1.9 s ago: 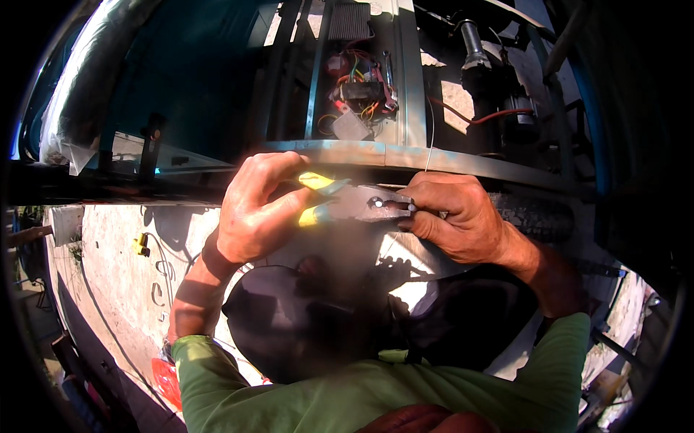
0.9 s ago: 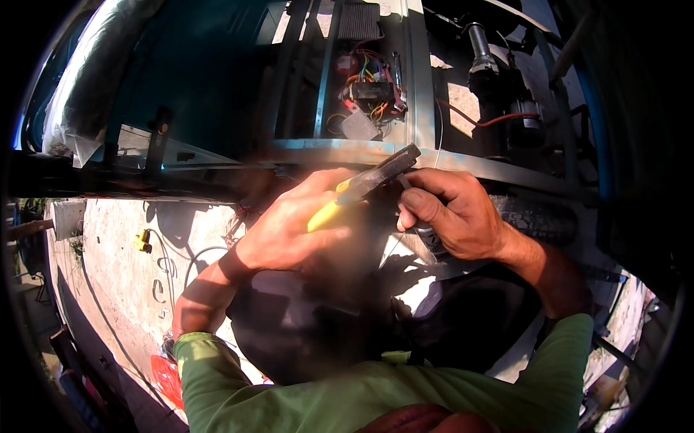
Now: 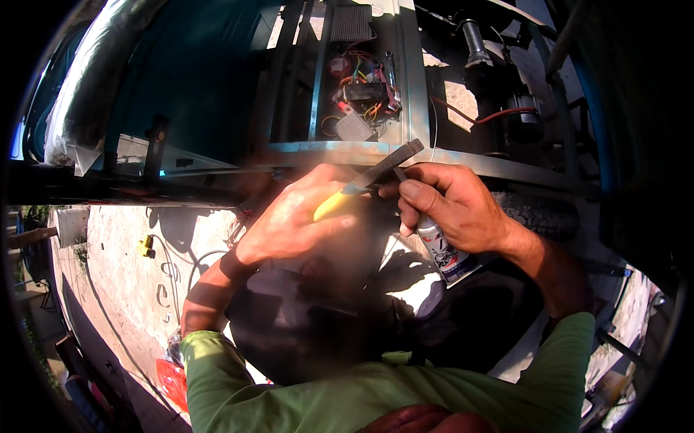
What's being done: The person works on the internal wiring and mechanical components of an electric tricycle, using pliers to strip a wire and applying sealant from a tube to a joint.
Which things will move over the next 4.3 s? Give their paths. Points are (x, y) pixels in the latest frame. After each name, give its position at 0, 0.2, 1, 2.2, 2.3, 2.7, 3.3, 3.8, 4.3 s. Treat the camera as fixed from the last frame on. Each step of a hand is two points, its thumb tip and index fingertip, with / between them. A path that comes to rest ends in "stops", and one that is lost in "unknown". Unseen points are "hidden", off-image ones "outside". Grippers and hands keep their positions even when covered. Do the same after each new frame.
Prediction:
yellow-handled pliers: (365, 181) (367, 181) (367, 175) (372, 175) (373, 175) (303, 146) (354, 193) (352, 199) (297, 170)
white and blue tube with nozzle: (439, 245) (440, 246) (442, 239) (430, 228) (431, 229) (442, 214) (419, 198) (413, 203) (409, 182)
left hand: (353, 226)/(360, 197) (351, 225)/(352, 202) (348, 207)/(333, 194) (360, 216)/(352, 203) (359, 215)/(347, 199) (300, 181)/(300, 156) (314, 191)/(322, 179) (307, 195)/(310, 188) (294, 182)/(283, 170)
right hand: (404, 185)/(389, 197) (404, 183)/(391, 201) (405, 180)/(391, 194) (400, 186)/(400, 183) (399, 184)/(401, 185) (420, 195)/(413, 186) (413, 205)/(408, 191) (410, 208)/(403, 194) (406, 216)/(398, 151)

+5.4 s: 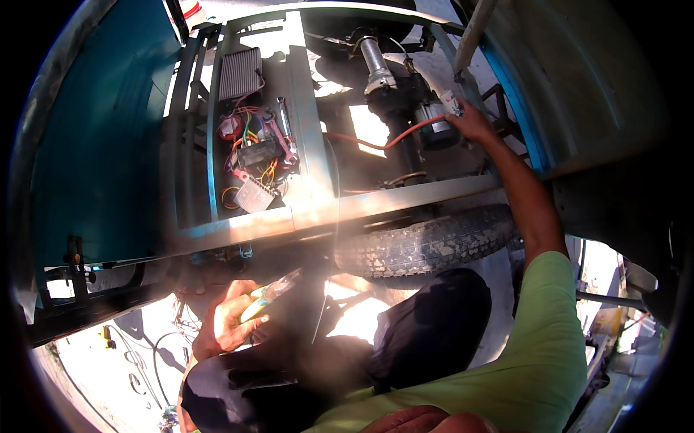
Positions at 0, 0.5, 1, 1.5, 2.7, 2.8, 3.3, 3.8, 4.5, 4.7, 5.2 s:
yellow-handled pliers: (269, 296) (267, 292) (266, 290) (266, 291) (261, 292) (261, 292) (262, 293) (261, 297) (239, 333) (239, 327) (239, 327)
white and blue tube with nozzle: (450, 104) (449, 104) (445, 102) (444, 95) (435, 80) (434, 80) (432, 74) (436, 71) (436, 69) (435, 71) (439, 62)
left hand: (268, 322)/(260, 307) (267, 319)/(259, 309) (264, 317)/(256, 306) (264, 318)/(258, 304) (262, 318)/(257, 308) (262, 318)/(257, 308) (264, 318)/(256, 309) (264, 322)/(258, 312) (227, 332)/(225, 326) (204, 325)/(206, 317) (291, 251)/(291, 235)
right hand: (445, 115)/(454, 98) (447, 116)/(451, 97) (447, 114)/(447, 95) (451, 106)/(449, 89) (443, 78)/(440, 75) (442, 80)/(439, 75) (447, 67)/(444, 58) (443, 64)/(436, 45) (441, 60)/(445, 43) (447, 65)/(448, 47) (441, 55)/(455, 49)

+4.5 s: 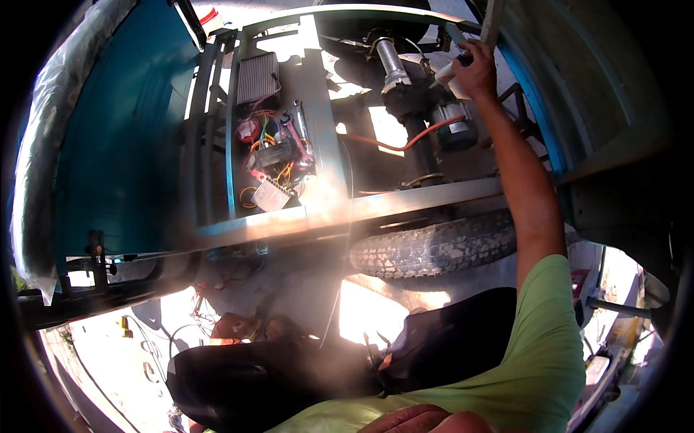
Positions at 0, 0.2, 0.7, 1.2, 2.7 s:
left hand: (243, 326)/(242, 320) (220, 318)/(222, 311) (304, 250)/(305, 234) (304, 222)/(296, 206) (300, 221)/(297, 205)
right hand: (456, 60)/(459, 43) (462, 65)/(462, 47) (457, 55)/(470, 49) (447, 66)/(456, 64) (440, 67)/(453, 69)

